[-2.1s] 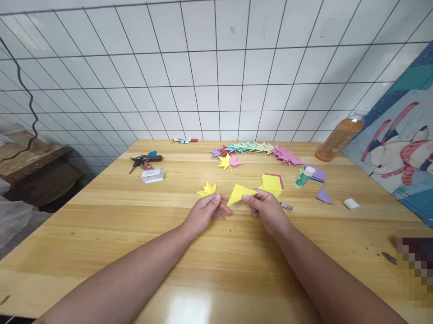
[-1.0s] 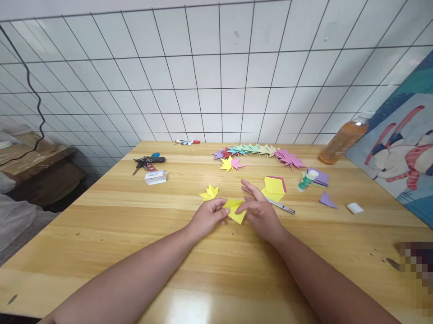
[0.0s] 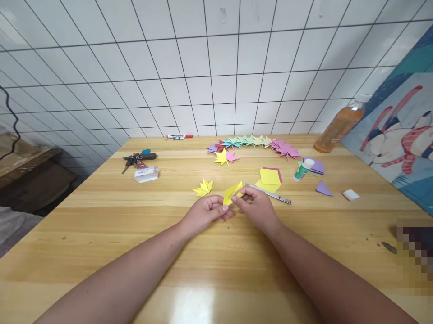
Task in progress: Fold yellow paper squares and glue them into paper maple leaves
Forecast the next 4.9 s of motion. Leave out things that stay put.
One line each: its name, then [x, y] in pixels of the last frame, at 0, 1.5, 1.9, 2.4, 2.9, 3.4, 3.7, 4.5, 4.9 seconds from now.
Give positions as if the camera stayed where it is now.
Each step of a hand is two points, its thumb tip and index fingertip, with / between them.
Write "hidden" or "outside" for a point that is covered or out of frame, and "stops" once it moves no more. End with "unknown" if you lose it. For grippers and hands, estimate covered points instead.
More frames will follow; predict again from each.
right hand: [232, 198]/[234, 200] [234, 196]/[236, 201] [230, 200]/[231, 189] [229, 202]/[231, 204] [229, 198]/[233, 203] [230, 197]/[234, 203] [246, 187]/[243, 181] [237, 198]/[239, 182] [235, 198]/[237, 184]

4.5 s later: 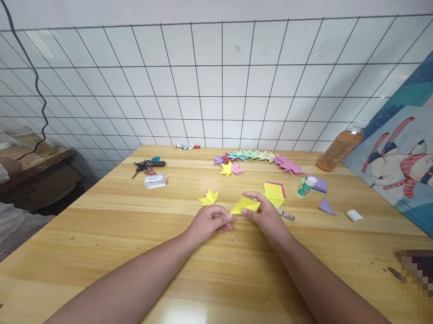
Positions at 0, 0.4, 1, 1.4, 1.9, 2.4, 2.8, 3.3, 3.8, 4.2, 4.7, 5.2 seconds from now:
folded yellow paper square: [245, 206] [243, 206] [242, 206] [243, 208] [241, 212] [239, 223] stops
right hand: [242, 210]/[244, 195] [240, 210]/[242, 196] [239, 211]/[240, 201] [238, 213]/[239, 204] [238, 216]/[239, 212] [237, 216]/[232, 214] [240, 216]/[231, 217] [241, 220]/[230, 219] [246, 216]/[232, 211] [235, 215]/[234, 220] [235, 218]/[233, 221] [241, 219]/[240, 221]

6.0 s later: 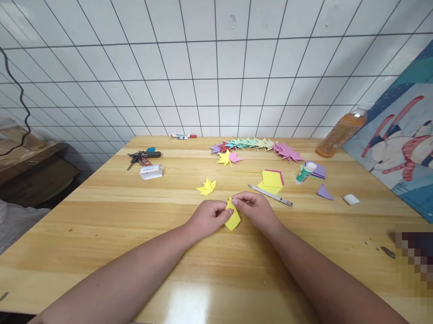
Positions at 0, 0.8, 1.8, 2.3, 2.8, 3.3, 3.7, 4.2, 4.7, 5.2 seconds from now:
folded yellow paper square: [233, 216] [232, 218] [228, 198] [228, 195] [229, 193] [230, 195] [228, 194] [232, 207] [230, 199] [233, 200]
left hand: [232, 211]/[220, 221] [233, 214]/[217, 220] [229, 201]/[229, 207] [230, 202]/[230, 212] [231, 207]/[233, 217] [231, 205]/[233, 216] [229, 203]/[231, 211] [229, 201]/[229, 195] [230, 205]/[230, 208] [227, 203]/[231, 202]
right hand: [233, 201]/[231, 201] [238, 195]/[231, 198] [239, 201]/[232, 190] [235, 206]/[232, 204] [234, 201]/[236, 198] [234, 201]/[237, 206] [240, 193]/[235, 199] [236, 207]/[236, 210] [236, 204]/[233, 192] [237, 200]/[234, 197]

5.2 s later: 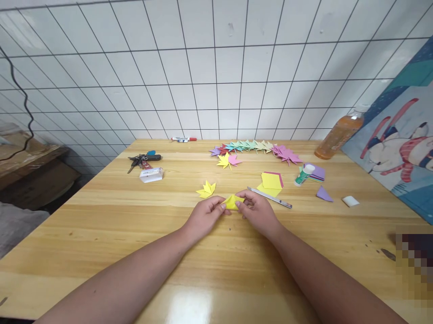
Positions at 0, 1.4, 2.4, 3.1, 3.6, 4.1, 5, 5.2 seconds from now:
folded yellow paper square: [233, 202] [223, 209] [228, 205] [232, 208] [231, 201] [233, 214] stops
left hand: [227, 205]/[230, 205] [222, 197]/[226, 206] [234, 209]/[231, 215] [234, 214]/[232, 225] [232, 208]/[233, 214] [229, 209]/[227, 211] [232, 210]/[231, 215] [233, 208]/[232, 215]
right hand: [237, 203]/[234, 199] [241, 217]/[228, 205] [234, 205]/[231, 199] [233, 202]/[234, 206] [234, 201]/[236, 204] [233, 209]/[236, 210] [235, 205]/[233, 205] [235, 203]/[235, 204]

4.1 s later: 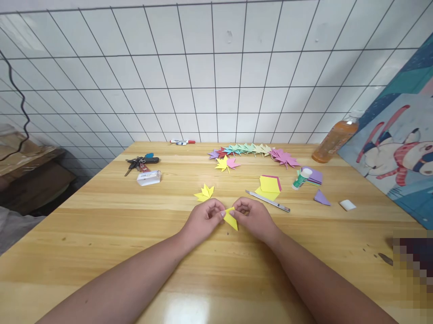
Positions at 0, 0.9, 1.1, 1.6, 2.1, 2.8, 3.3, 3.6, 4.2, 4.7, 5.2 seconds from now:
folded yellow paper square: [231, 218] [233, 218] [234, 219] [230, 220] [231, 219] [232, 221] [231, 216] [230, 221] [233, 215] [230, 210] [231, 209]
left hand: [227, 213]/[225, 215] [230, 214]/[229, 219] [231, 213]/[230, 219] [226, 210]/[227, 218] [227, 209]/[226, 217] [227, 215]/[228, 220] stops
right hand: [232, 213]/[234, 214] [233, 209]/[232, 209] [233, 207]/[233, 208] [235, 212]/[227, 214] [236, 212]/[227, 215] [228, 213]/[232, 216] [230, 209]/[232, 211] [234, 214]/[232, 218] [231, 215]/[233, 218] [229, 212]/[235, 217] [234, 203]/[239, 212]

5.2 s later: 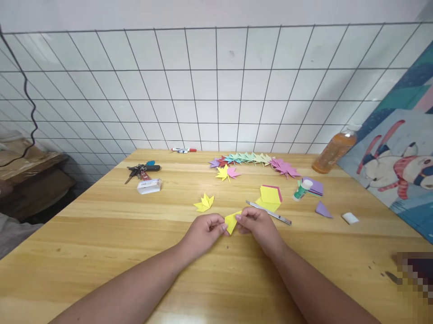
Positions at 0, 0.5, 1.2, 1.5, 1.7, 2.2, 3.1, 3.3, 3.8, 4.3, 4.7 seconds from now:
folded yellow paper square: [231, 221] [224, 215] [229, 220] [229, 221] [229, 223] [230, 225] [226, 212] stops
left hand: [228, 227]/[227, 234] [223, 219]/[220, 227] [228, 226]/[224, 233] [226, 225]/[223, 232] [227, 226]/[224, 234] [228, 227]/[224, 233] [228, 223]/[229, 228] [229, 224]/[231, 228] [228, 220]/[227, 228] stops
right hand: [234, 216]/[239, 225] [237, 222]/[232, 212] [227, 224]/[232, 227] [229, 222]/[233, 225] [232, 219]/[235, 222] [242, 208]/[239, 218] [229, 220]/[229, 220] [228, 219]/[230, 219] [228, 219]/[232, 206] [228, 219]/[231, 224] [227, 220]/[229, 222]

